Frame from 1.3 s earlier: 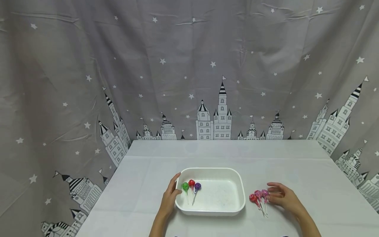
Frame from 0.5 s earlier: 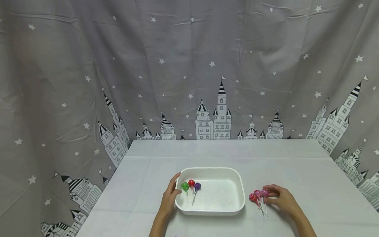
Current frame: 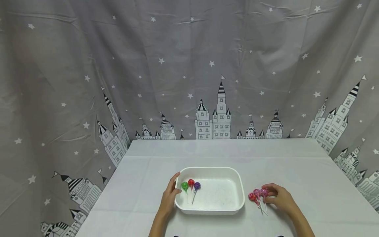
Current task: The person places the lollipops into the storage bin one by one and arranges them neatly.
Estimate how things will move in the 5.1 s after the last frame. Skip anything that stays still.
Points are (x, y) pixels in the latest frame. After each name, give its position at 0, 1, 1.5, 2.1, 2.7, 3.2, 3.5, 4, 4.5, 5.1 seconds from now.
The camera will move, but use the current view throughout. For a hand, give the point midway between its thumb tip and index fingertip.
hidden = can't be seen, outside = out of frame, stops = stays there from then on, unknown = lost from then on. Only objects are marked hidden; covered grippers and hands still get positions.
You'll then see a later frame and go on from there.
pink lollipop: (264, 194) (266, 189) (255, 176) (235, 170) (214, 172) (205, 177) (205, 179) (205, 183) (204, 186) (204, 186)
right hand: (255, 193) (257, 188) (245, 174) (226, 169) (206, 171) (197, 177) (196, 179) (196, 184) stops

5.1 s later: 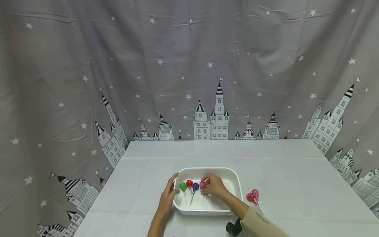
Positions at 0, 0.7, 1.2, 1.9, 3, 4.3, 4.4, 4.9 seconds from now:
pink lollipop with red top: (255, 194) (255, 194) (255, 194) (255, 194) (255, 194) (258, 191) (258, 189) (253, 182)
right hand: (194, 187) (195, 186) (200, 185) (230, 176) (246, 194) (249, 193) (249, 191) (244, 183)

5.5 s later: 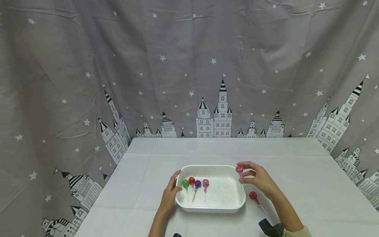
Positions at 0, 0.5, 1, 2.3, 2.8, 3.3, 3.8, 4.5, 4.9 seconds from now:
pink lollipop with red top: (240, 170) (224, 171) (215, 176) (214, 183) stops
right hand: (231, 172) (216, 172) (207, 178) (205, 185) (205, 185) (204, 185) (204, 182) (213, 173) (236, 167)

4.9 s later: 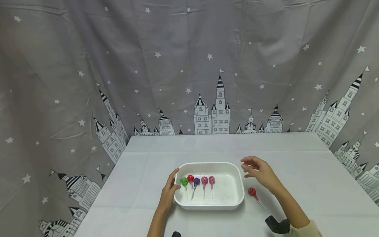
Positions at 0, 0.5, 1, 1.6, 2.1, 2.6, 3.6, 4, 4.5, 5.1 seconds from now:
red lollipop: (252, 192) (252, 192) (252, 192) (252, 192) (252, 193) (253, 192) (245, 172) (236, 168) (225, 170) (220, 173)
right hand: (234, 164) (247, 175) (247, 188) (245, 192) (244, 193) (245, 193) (237, 172) (228, 169) (216, 170) (212, 174)

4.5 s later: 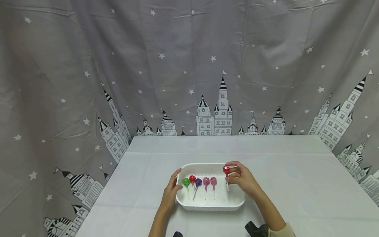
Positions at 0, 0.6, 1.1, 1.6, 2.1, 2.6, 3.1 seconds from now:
red lollipop: (227, 170) (222, 174) (221, 176) (220, 180) stops
right hand: (219, 171) (214, 175) (213, 178) (213, 181) stops

